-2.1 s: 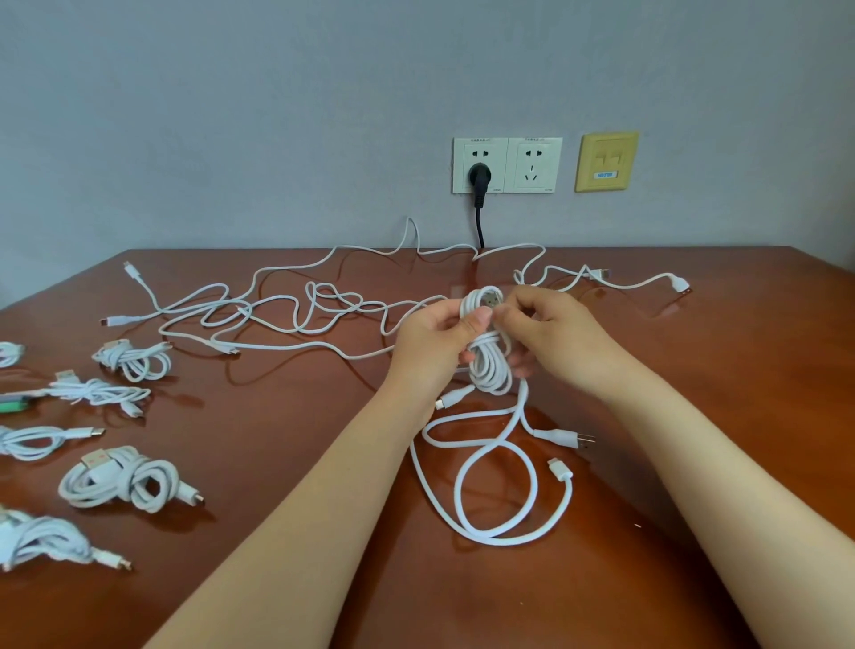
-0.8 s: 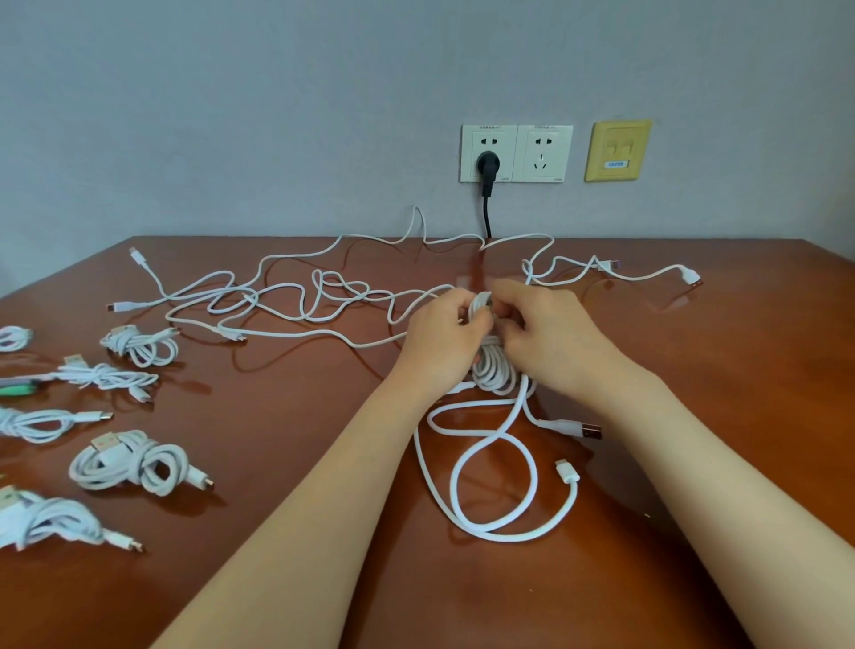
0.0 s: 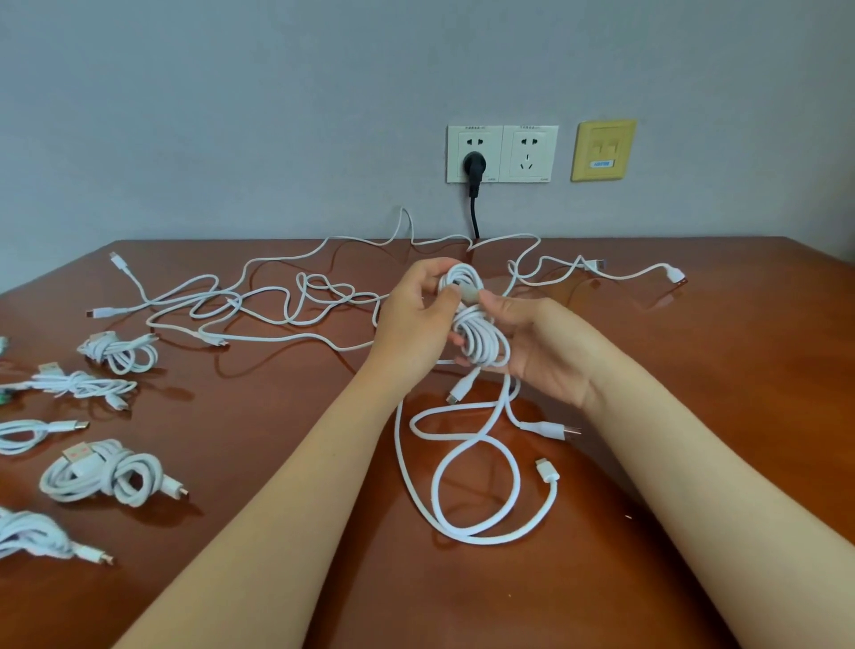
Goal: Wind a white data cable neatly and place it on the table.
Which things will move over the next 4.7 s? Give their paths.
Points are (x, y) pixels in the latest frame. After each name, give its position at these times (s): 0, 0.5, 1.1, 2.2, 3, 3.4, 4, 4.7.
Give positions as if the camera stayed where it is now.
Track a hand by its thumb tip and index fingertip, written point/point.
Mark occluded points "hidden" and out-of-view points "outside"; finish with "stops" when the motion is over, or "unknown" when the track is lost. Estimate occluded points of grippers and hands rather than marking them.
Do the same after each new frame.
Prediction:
white data cable: (473, 318) (478, 314) (429, 294) (200, 407) stops
white data cable: (342, 348) (342, 348) (342, 348) (342, 348) (408, 330) (466, 344) (462, 327) (467, 335)
white cable with orange USB plug: (474, 468) (474, 468) (474, 468) (474, 468) (573, 420) (649, 418) (657, 416) (672, 412)
left hand: (449, 284)/(460, 260) (453, 261)/(470, 264) (395, 275)/(411, 245) (153, 369)/(169, 371) (380, 358)/(379, 313) (434, 358)/(457, 337) (397, 338)/(391, 330) (414, 340)/(415, 315)
right hand: (473, 300)/(441, 300) (451, 292)/(456, 292) (444, 322)/(457, 302) (253, 407)/(233, 404) (434, 380)/(408, 372) (502, 359)/(480, 306) (528, 344)/(520, 339) (491, 343)/(502, 358)

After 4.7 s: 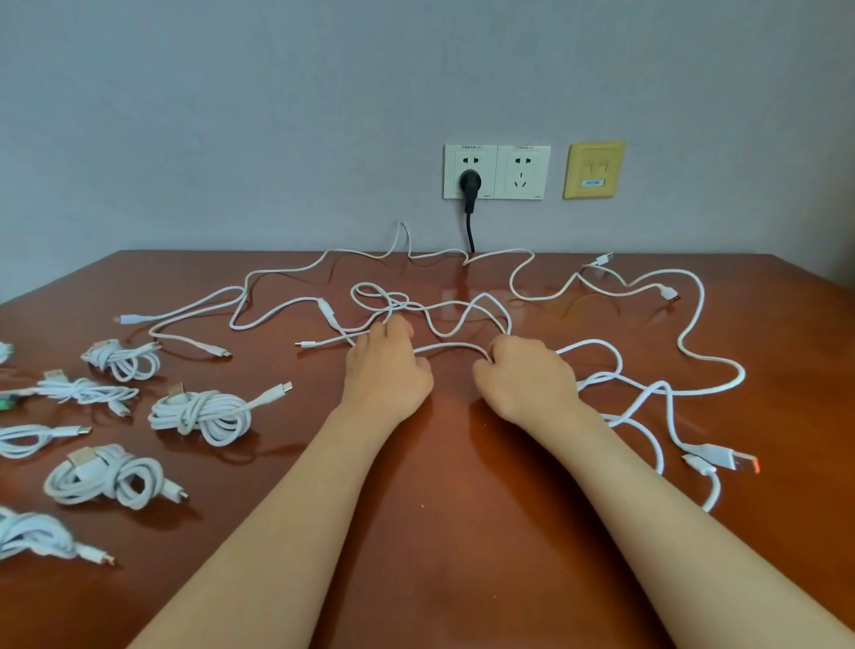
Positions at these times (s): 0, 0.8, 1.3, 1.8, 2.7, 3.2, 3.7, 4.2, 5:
white data cable: (461, 347) (464, 298) (419, 337) (411, 342) (416, 374) (417, 361) (430, 354) (408, 318) (408, 319)
left hand: (409, 351)/(411, 327) (463, 291)/(464, 300) (404, 260)/(439, 289) (405, 281)/(433, 306) (441, 298)/(473, 348) unknown
right hand: (483, 355)/(494, 369) (490, 325)/(484, 338) (446, 360)/(444, 373) (435, 364)/(427, 358) (429, 351)/(426, 348) (448, 318)/(444, 340) (457, 313)/(455, 353) (468, 326)/(471, 326) (441, 346)/(438, 342)

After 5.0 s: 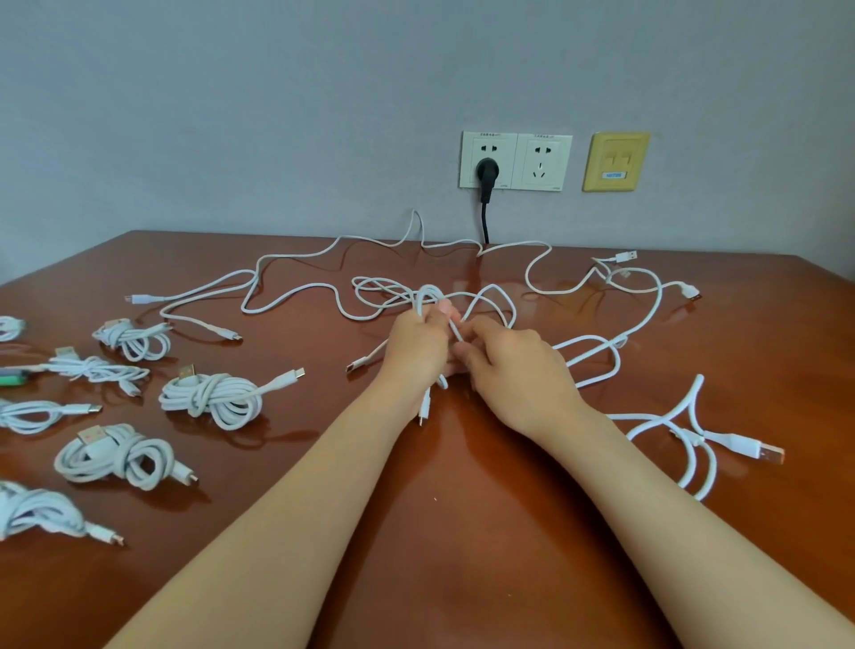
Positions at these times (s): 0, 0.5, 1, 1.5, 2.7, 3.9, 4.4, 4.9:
white data cable: (432, 305) (381, 323) (436, 371) (446, 377) (450, 304) (412, 349) (448, 372) (450, 358)
left hand: (440, 301)/(459, 320) (381, 292)/(397, 298) (441, 270)/(465, 343) (512, 322)/(488, 361) (464, 299)/(467, 328) (425, 270)/(438, 316) unknown
right hand: (456, 337)/(452, 333) (439, 353)/(455, 368) (441, 342)/(445, 346) (477, 315)/(479, 320) (461, 332)/(460, 342) (449, 343)/(448, 348) (444, 347)/(488, 321) (493, 305)/(483, 322)

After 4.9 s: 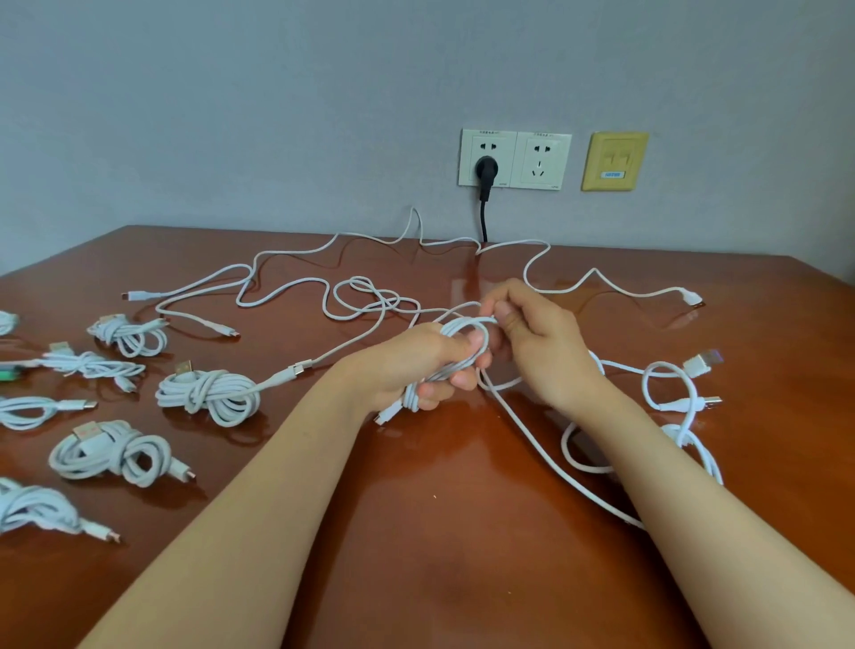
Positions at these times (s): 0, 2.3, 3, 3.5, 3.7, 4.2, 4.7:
white data cable: (450, 356) (442, 352) (462, 377) (476, 368) (489, 370) (519, 345) (518, 339)
right hand: (494, 303)/(484, 320) (473, 308)/(442, 314) (481, 316)/(491, 362) (495, 297)/(520, 342) (509, 305)/(509, 346) (549, 287)/(536, 328) (535, 286)/(544, 343)

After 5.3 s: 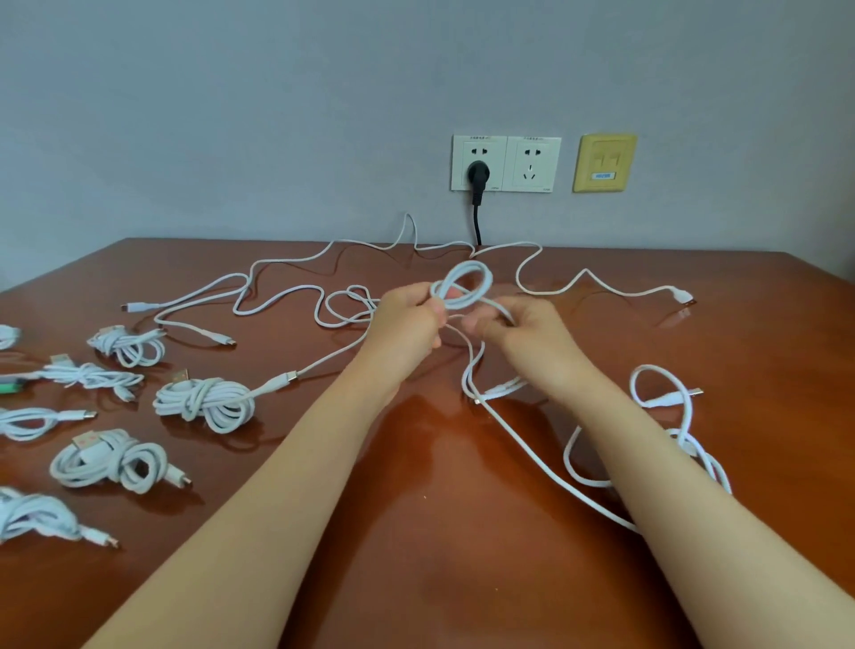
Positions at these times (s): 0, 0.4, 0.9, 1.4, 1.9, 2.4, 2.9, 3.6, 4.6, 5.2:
white data cable: (454, 289) (450, 281) (449, 321) (504, 352) (461, 292) (450, 294) (459, 303) (476, 298) (483, 311) (471, 299)
left hand: (428, 305)/(462, 303) (422, 298)/(449, 284) (445, 325)/(454, 323) (476, 354)/(496, 354) (438, 303)/(458, 296) (429, 315)/(451, 277) (452, 306)/(464, 292) (492, 300)/(483, 290) (475, 308)/(487, 281) (461, 300)/(479, 278)
right hand: (466, 319)/(459, 326) (454, 309)/(454, 359) (451, 312)/(447, 305) (483, 318)/(497, 309) (469, 317)/(474, 337) (447, 330)/(423, 320) (471, 283)/(469, 284) (483, 279)/(480, 286) (480, 304)/(491, 308) (480, 292)/(470, 296)

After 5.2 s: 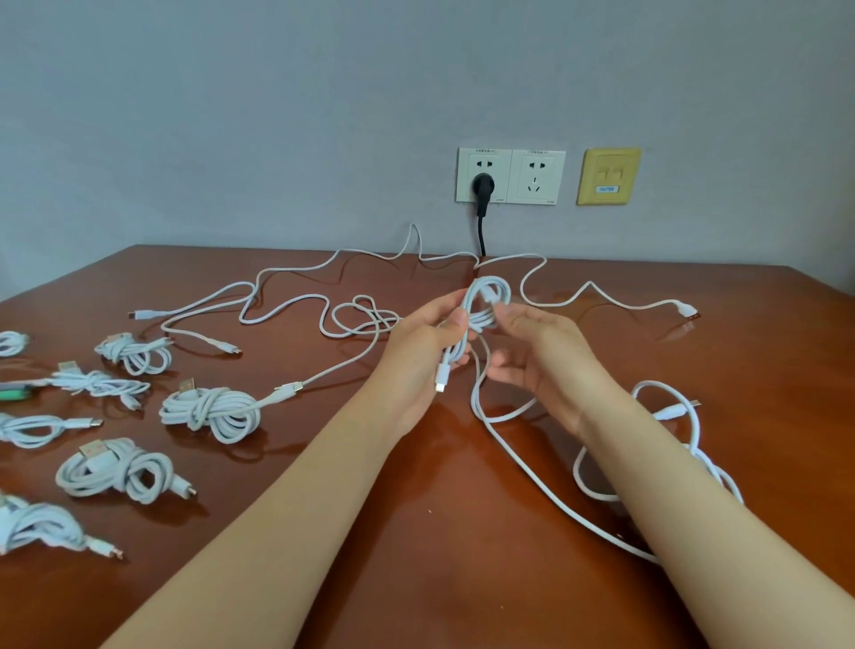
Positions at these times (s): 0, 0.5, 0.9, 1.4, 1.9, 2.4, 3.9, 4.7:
white data cable: (477, 313) (480, 321) (453, 296) (395, 318) (259, 344) (263, 356) stops
thin white data cable: (363, 317) (363, 317) (363, 317) (363, 317) (363, 317) (357, 320) (478, 330) (452, 336)
left hand: (466, 312)/(484, 291) (473, 317)/(481, 308) (442, 308)/(463, 289) (388, 289)/(390, 272) (239, 327)/(252, 312) (242, 337)/(258, 321) (457, 327)/(448, 366) (392, 290)/(431, 312)
right hand: (485, 306)/(475, 309) (483, 294)/(487, 306) (450, 331)/(449, 312) (409, 342)/(410, 303) (295, 354)/(299, 325) (375, 357)/(365, 358) (506, 317)/(498, 323) (477, 336)/(486, 357)

